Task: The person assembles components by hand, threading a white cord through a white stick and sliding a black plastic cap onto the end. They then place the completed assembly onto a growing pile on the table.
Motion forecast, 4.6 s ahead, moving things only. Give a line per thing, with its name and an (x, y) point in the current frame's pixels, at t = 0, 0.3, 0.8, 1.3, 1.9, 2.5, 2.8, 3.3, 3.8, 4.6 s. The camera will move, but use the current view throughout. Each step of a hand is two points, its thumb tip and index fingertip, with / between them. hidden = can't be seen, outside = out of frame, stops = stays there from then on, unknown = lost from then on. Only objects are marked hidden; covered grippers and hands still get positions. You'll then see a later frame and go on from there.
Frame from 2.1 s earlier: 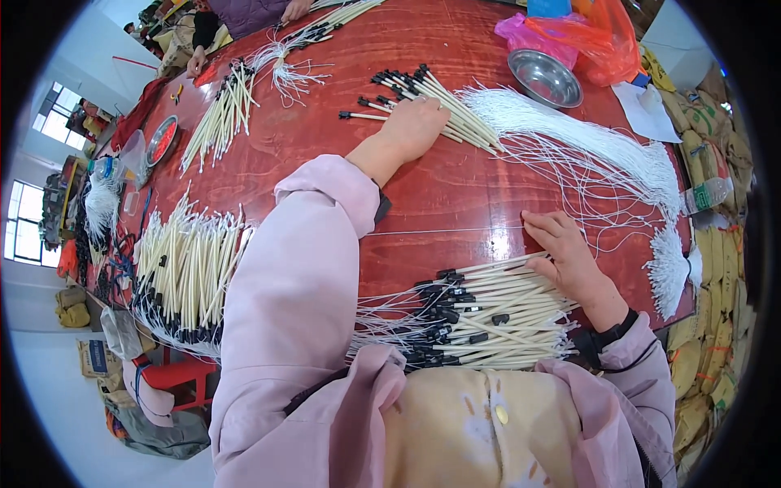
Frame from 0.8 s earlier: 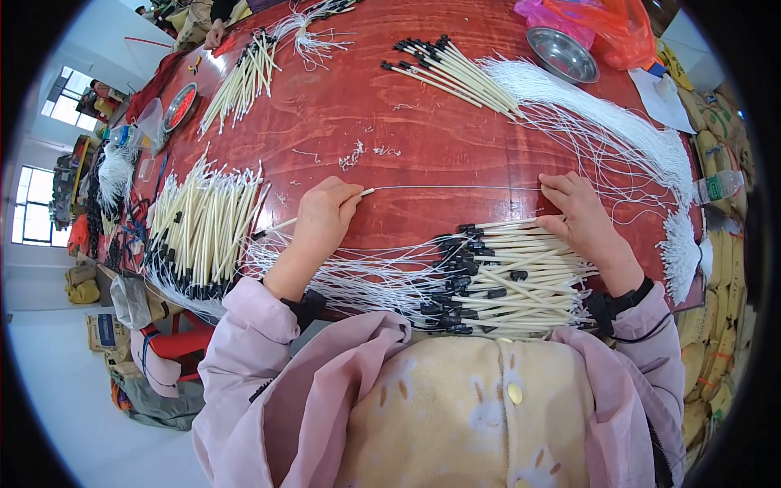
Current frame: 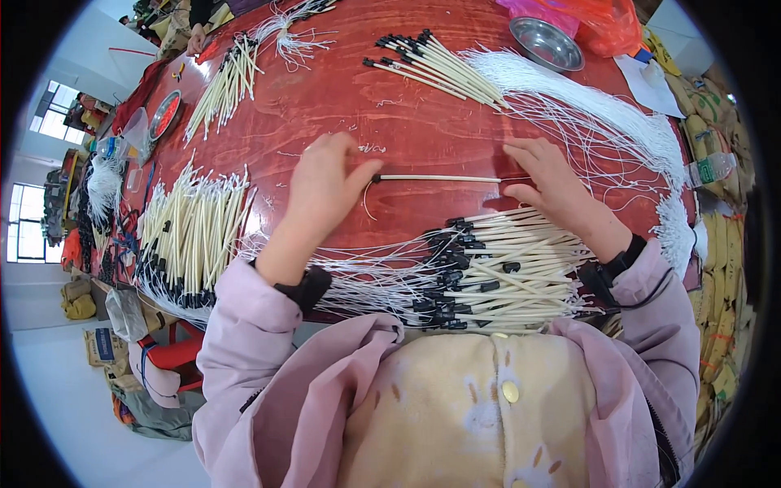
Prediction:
white stick with black cap: (437, 178) (423, 177) (454, 203) (518, 214) hidden hidden hidden hidden hidden hidden
white stick with black cap: (416, 78) (416, 78) (416, 78) (416, 78) (416, 78) (416, 78) (416, 78) (412, 77) (378, 100) (299, 210)
white cord: (439, 178) (435, 176) (455, 204) (427, 240) hidden hidden hidden hidden hidden hidden
white cord: hidden hidden hidden hidden hidden (482, 167) (455, 176) (450, 179) stops
left hand: (372, 162)/(360, 159) (365, 190)/(356, 190) (384, 205)/(387, 202) (224, 257)/(225, 258) (485, 124)/(477, 115) (391, 188)/(388, 185) (369, 190)/(364, 187) (426, 102)/(420, 88) (415, 101)/(412, 95) (329, 200)/(330, 194)
right hand: (514, 192)/(510, 149) (485, 181)/(482, 170) (539, 201)/(544, 197) (587, 299)/(598, 290) (561, 199)/(565, 164) (544, 188)/(545, 145) (528, 203)/(533, 160) (525, 223)/(538, 170) (524, 215)/(538, 169) (525, 212)/(536, 168)

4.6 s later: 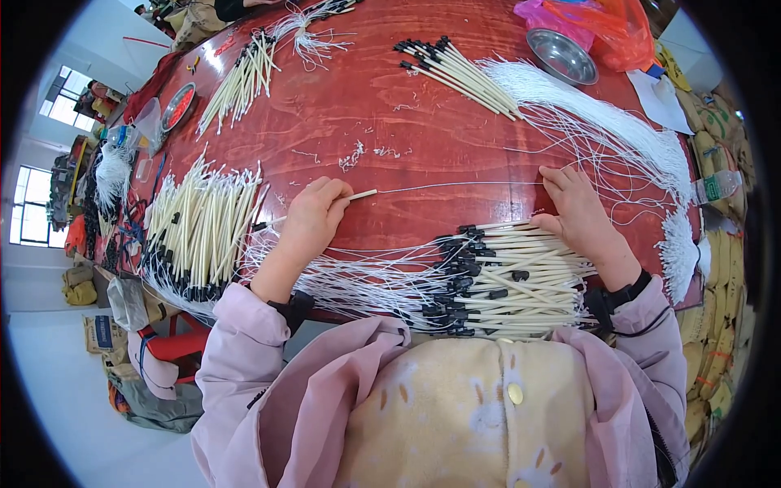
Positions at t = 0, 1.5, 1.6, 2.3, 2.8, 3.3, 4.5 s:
white stick with black cap: (314, 209) (433, 170) (426, 168) (484, 185) (540, 232) hidden hidden
white cord: (459, 183) (443, 172) (435, 170) (425, 165) (417, 244) hidden hidden
left hand: (344, 201)/(345, 194) (351, 155)/(344, 157) (338, 148)/(332, 152) (308, 127)/(319, 141) (181, 226)/(188, 234) (487, 179)/(486, 165) (374, 188)/(371, 180)
right hand: (535, 222)/(548, 179) (495, 179)/(497, 174) (503, 182)/(506, 177) (469, 191)/(480, 186) (539, 301)/(556, 279) (551, 264)/(556, 228) (511, 216)/(517, 165)

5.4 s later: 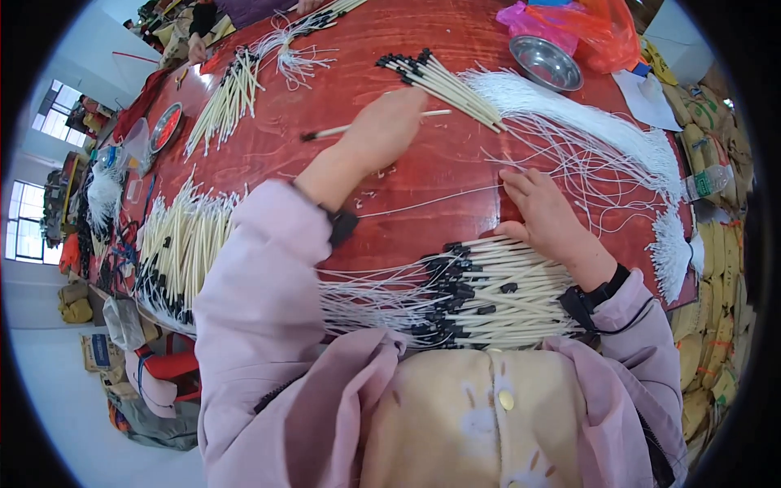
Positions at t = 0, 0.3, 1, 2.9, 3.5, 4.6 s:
white stick with black cap: (376, 122) (298, 232) (300, 240) (509, 236) hidden hidden
white cord: (431, 200) (429, 202) (428, 204) (420, 261) hidden hidden
white cord: hidden hidden hidden hidden (528, 173) (464, 200)
left hand: (416, 118)/(414, 114) (329, 215)/(325, 211) (331, 225)/(328, 220) (217, 255)/(204, 245) (477, 180)/(480, 172) (390, 211)/(391, 205)
right hand: (501, 231)/(508, 183) (502, 228)/(509, 181) (499, 232)/(509, 185) (562, 317)/(569, 296) (552, 255)/(553, 221) (525, 228)/(528, 184)

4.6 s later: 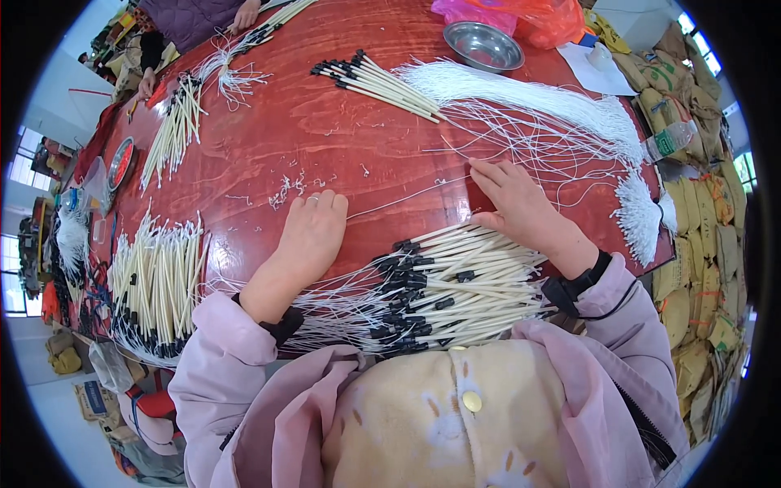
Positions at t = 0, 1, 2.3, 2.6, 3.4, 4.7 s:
white stick with black cap: (386, 100) (369, 109) (245, 250) (253, 245) (298, 226) (251, 242)
white cord: (409, 196) (410, 201) (395, 202) (400, 218) (423, 245) (387, 198)
left hand: (336, 219)/(337, 213) (408, 115)/(411, 108) (287, 237)/(289, 225) (295, 233)/(299, 222) (334, 222)/(341, 212) (294, 221)/(288, 215)

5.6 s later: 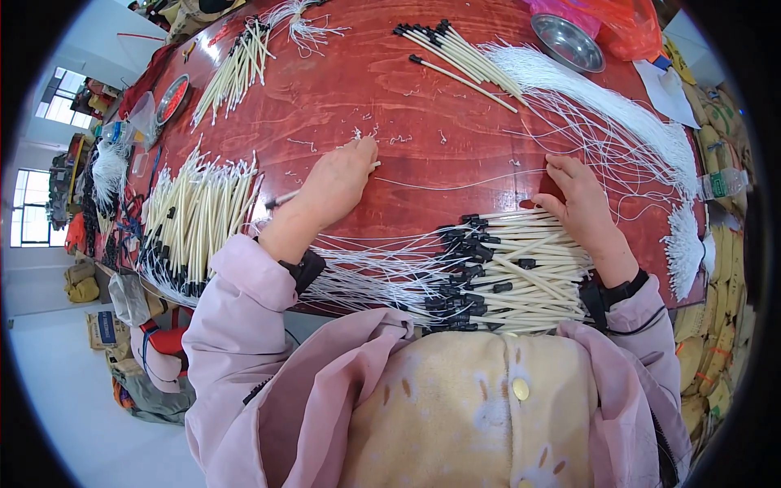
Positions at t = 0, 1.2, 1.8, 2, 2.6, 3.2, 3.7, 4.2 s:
white stick with black cap: (322, 184) (327, 186) (291, 169) (290, 192) (298, 202) (301, 208) (339, 185) (443, 171)
white cord: (461, 187) (452, 181) (461, 168) (455, 170) (455, 171) (456, 170) (468, 170) (445, 170)
left hand: (372, 168)/(367, 161) (367, 179)/(371, 172) (361, 134)/(334, 125) (358, 151)/(338, 136) (350, 176)/(340, 168) (347, 185)/(341, 181) (388, 174)/(387, 167) (467, 164)/(464, 155)
right hand: (542, 198)/(552, 166) (521, 200)/(539, 173) (541, 197)/(551, 167) (540, 196)/(549, 166) (541, 197)/(552, 165) (541, 196)/(551, 166) (540, 200)/(552, 166) (531, 201)/(532, 156)

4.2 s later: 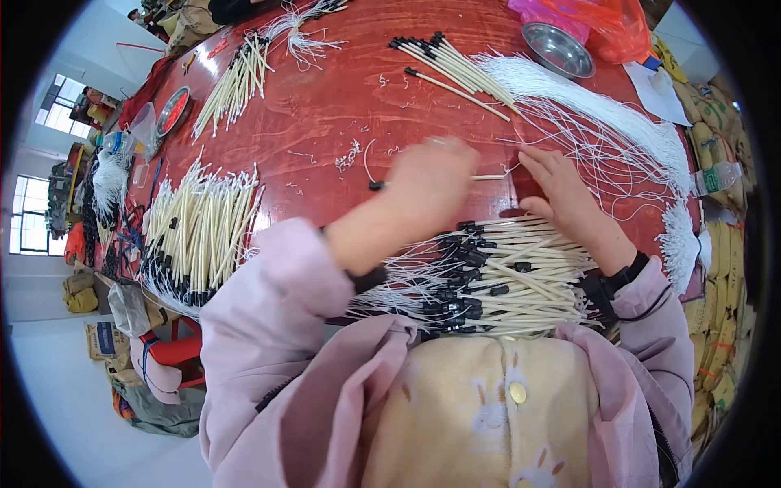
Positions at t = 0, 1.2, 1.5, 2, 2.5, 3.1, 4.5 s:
white stick with black cap: (437, 181) (442, 186) (493, 252) (526, 220) hidden hidden hidden
white stick with black cap: (459, 93) (459, 93) (459, 93) (459, 93) (459, 93) (459, 93) (289, 225)
white cord: (439, 181) (441, 183) (384, 236) (422, 240) hidden hidden hidden
white cord: hidden hidden hidden hidden (519, 156) (451, 174) (435, 178)
left hand: (459, 173)/(456, 165) (376, 163)/(369, 173) (210, 187)/(214, 192) (375, 164)/(365, 141) (442, 165)/(444, 159) (366, 203)/(364, 196) (323, 209)/(320, 203)
right hand: (523, 207)/(522, 163) (516, 185)/(521, 183) (573, 253)/(581, 249) (563, 275)/(571, 235) (556, 233)/(555, 194) (515, 201)/(517, 148) (515, 209)/(522, 158)

